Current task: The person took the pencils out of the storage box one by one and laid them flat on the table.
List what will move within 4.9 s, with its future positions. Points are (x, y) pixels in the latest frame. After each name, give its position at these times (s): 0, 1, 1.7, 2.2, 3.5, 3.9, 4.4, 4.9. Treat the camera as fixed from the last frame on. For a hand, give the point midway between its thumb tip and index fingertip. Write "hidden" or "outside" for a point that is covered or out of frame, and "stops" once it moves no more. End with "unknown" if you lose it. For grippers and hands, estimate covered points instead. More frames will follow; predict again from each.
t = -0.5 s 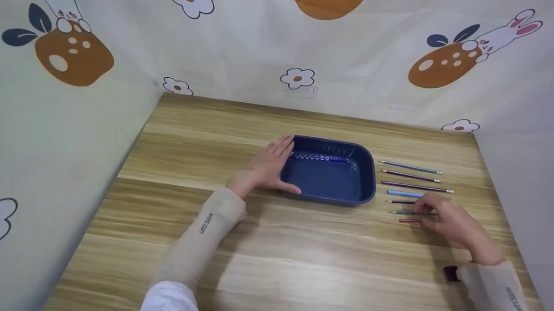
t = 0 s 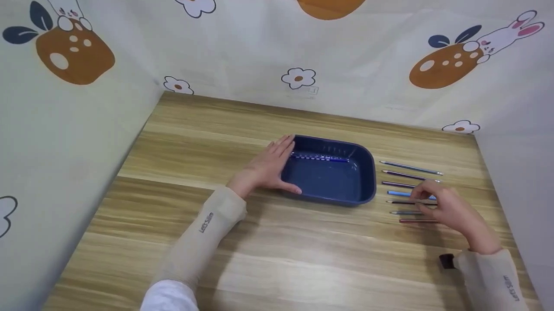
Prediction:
purple pencil with white pattern: (319, 157) (319, 157) (319, 157) (319, 157) (319, 157) (319, 157) (318, 168) (319, 169)
right hand: (412, 204) (383, 175) (361, 160) (338, 152) (311, 154) (303, 162) (305, 169) (308, 171)

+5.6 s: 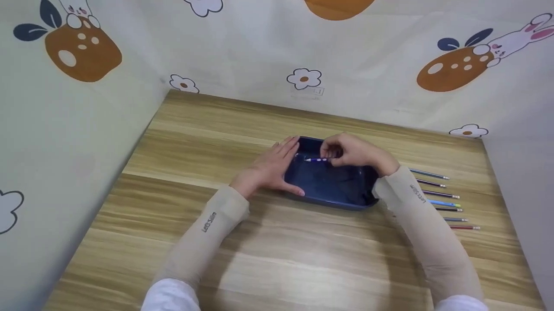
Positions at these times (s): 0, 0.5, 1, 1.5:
purple pencil with white pattern: (334, 160) (368, 150) (404, 156) (412, 159)
right hand: (324, 162) (359, 152) (389, 156) (399, 160)

